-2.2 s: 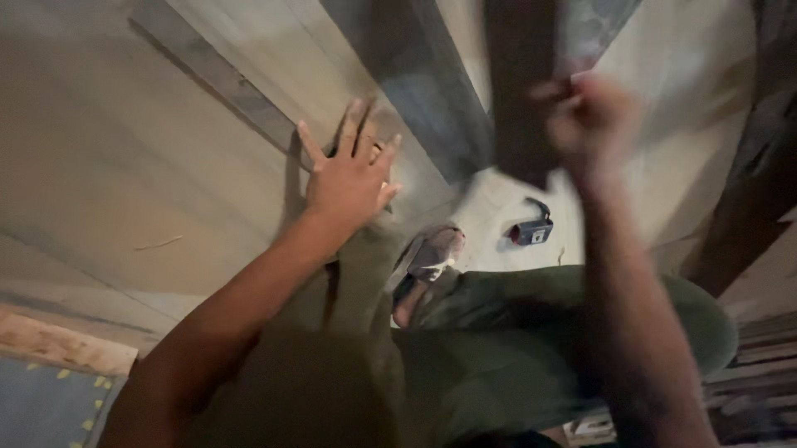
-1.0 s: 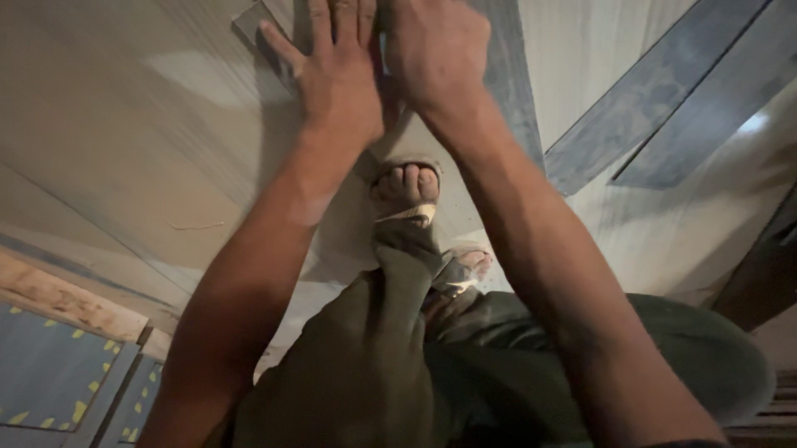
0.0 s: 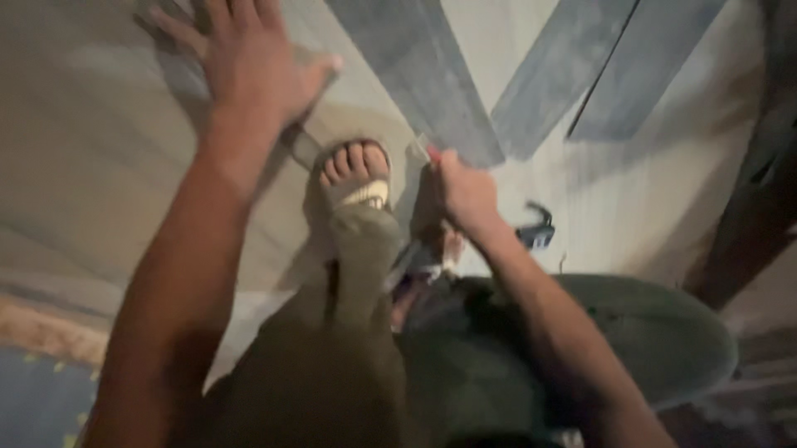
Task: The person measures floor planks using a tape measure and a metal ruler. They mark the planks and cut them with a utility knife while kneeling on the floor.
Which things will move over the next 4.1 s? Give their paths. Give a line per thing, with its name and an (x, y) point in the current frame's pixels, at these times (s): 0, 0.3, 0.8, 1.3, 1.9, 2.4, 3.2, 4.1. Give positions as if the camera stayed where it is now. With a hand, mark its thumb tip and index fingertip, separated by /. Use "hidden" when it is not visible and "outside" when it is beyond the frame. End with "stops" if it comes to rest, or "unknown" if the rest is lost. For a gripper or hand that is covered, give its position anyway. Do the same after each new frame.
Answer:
red utility knife: (430, 151) (451, 123) (417, 127) (435, 163) (452, 176) (488, 134) (642, 42) (510, 187)
stack of narrow grey planks: (417, 68) (417, 68) (417, 68) (417, 68) (417, 68) (417, 68) (590, 71) (697, 184)
wide grey laminate panels: (277, 105) (277, 105) (277, 105) (277, 105) (277, 105) (277, 105) (277, 105) (341, 151)
left hand: (335, 49)/outside (409, 195)/(412, 158) (414, 219)/(405, 179) (403, 213)/(417, 164) (404, 207)/(420, 164) (405, 211)/(417, 165) (419, 200)/(419, 148) (245, 66)/outside
right hand: (440, 154)/(449, 147) (454, 141)/(467, 139) (431, 148)/(442, 144) (454, 189)/(458, 173) (468, 189)/(473, 182) (477, 142)/(484, 143) (663, 51)/(648, 44) (495, 192)/(514, 173)

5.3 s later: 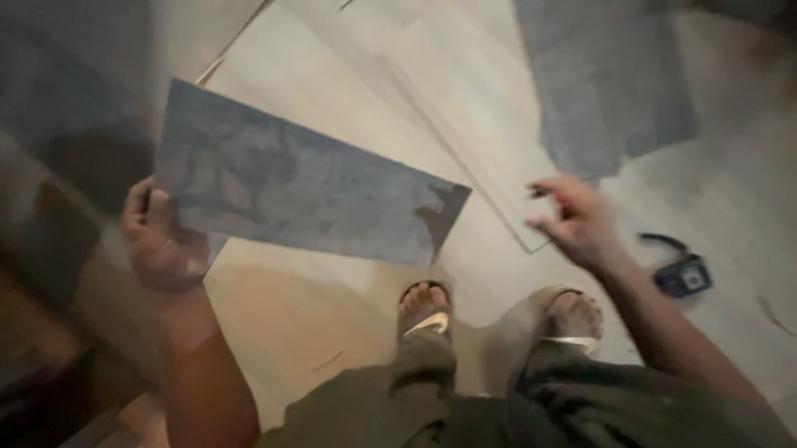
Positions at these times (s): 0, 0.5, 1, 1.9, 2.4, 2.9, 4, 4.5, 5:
red utility knife: (548, 199) (586, 232) outside (583, 24) (594, 88) (691, 135) (536, 156) (485, 207) (561, 204)
stack of narrow grey planks: (592, 81) (592, 81) (592, 81) outside outside outside (636, 4) (540, 112) outside
wide grey laminate panels: (299, 180) (503, 192) outside outside outside hidden hidden hidden hidden
left hand: (157, 185)/(171, 180) (317, 135)/(325, 128) (317, 114)/(331, 95) (367, 184)/(377, 177) (394, 154)/(400, 119) (409, 130)/(423, 93) (487, 77)/(457, 1) (443, 151)/(444, 126) (494, 172)/(491, 108)
right hand: (526, 222)/(540, 185) (558, 231)/(552, 219) outside (544, 53)/(597, 30) (573, 100)/(576, 101) (662, 136)/(663, 136) (524, 147)/(534, 145) (478, 205)/(488, 191) (541, 188)/(555, 203)

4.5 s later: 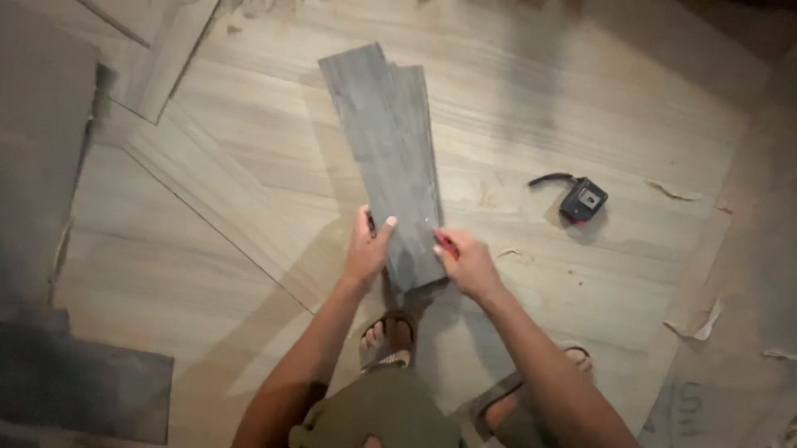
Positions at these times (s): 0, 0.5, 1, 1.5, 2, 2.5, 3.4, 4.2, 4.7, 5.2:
red utility knife: (445, 243) (468, 214) (453, 219) hidden hidden hidden (448, 214) (454, 224) (433, 282) (663, 303)
stack of narrow grey planks: (389, 168) (412, 95) (400, 152) (414, 235) (409, 245) (402, 147) (398, 204) (423, 192) (366, 206) (369, 164)
left hand: (388, 218)/(381, 200) (393, 219)/(355, 183) (391, 221)/(362, 186) (415, 246)/(403, 220) (417, 255)/(405, 233) (411, 233)/(372, 188) (402, 241)/(385, 230) (411, 230)/(390, 196) (387, 198)/(407, 193) (382, 235)/(408, 171)
right hand: (437, 244)/(440, 229) (446, 210)/(463, 216) (445, 216)/(445, 202) (446, 228)/(456, 208) (407, 244)/(444, 210) (455, 211)/(458, 190) (442, 222)/(438, 206) (444, 233)/(450, 211) (425, 285)/(427, 268) (651, 306)/(652, 284)

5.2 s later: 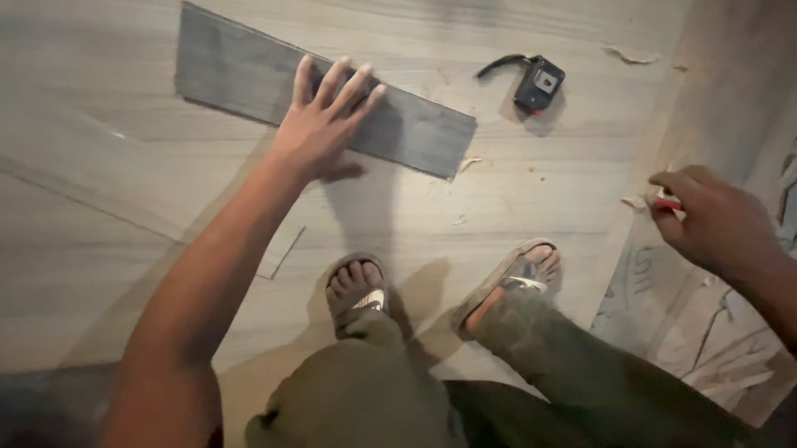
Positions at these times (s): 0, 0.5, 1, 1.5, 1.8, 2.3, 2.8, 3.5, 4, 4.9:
red utility knife: (666, 204) (547, 144) (544, 142) (545, 126) (545, 122) (424, 161) (363, 62) (319, 3) (310, 5) (301, 53)
black tape measure: (538, 86) (538, 86) (547, 130) (546, 122) (545, 119) (386, 160) (299, 159) (239, 131) stops
stack of narrow grey planks: (326, 93) (338, 109) (368, 120) (374, 119) (373, 114) (357, 116) stops
left hand: (354, 174)/(376, 90) (368, 157)/(382, 128) (432, 137)/(440, 128) (452, 137)/(451, 142) (455, 131)/(455, 131) (392, 154)/(381, 125) (300, 162)/(299, 152) (237, 122)/(231, 133) (234, 124)/(229, 137) (231, 123)/(227, 143)
right hand: (653, 209)/(653, 186) (539, 179)/(541, 116) (531, 163)/(550, 111) (530, 150)/(538, 98) (535, 140)/(542, 93) (412, 173)/(414, 161) (349, 86)/(357, 87) (301, 15)/(309, 12) (299, 13)/(304, 6) (305, 59)/(320, 55)

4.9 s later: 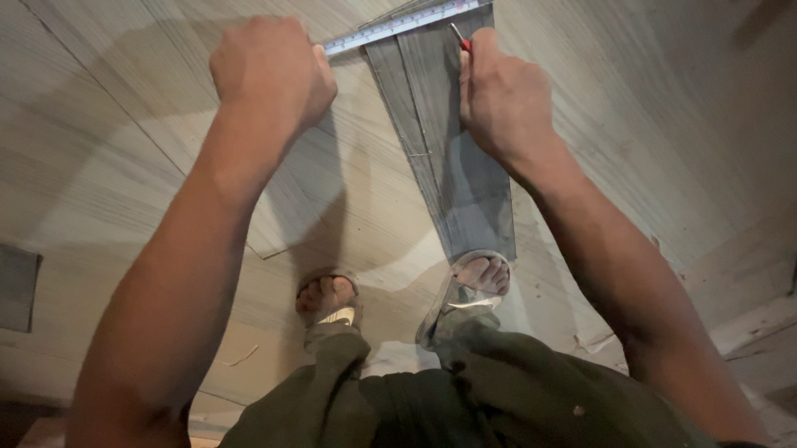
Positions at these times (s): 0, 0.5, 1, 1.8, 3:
right hand: (462, 53)/(479, 60) (464, 57)/(478, 60) (466, 59)/(479, 62) (473, 51)/(488, 52) (478, 56)/(491, 51)

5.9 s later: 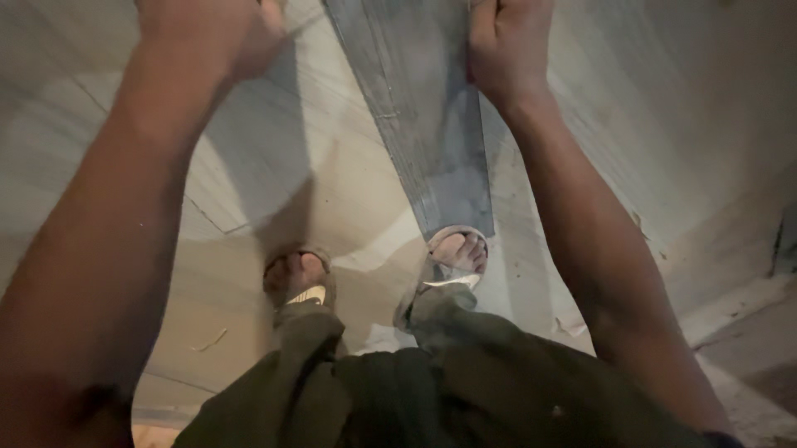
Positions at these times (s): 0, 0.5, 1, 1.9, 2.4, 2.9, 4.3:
right hand: outside/(482, 11) outside/(474, 2) (433, 15)/(443, 15) (420, 15)/(439, 25) (421, 14)/(441, 28) (422, 19)/(443, 30) (423, 21)/(440, 27)

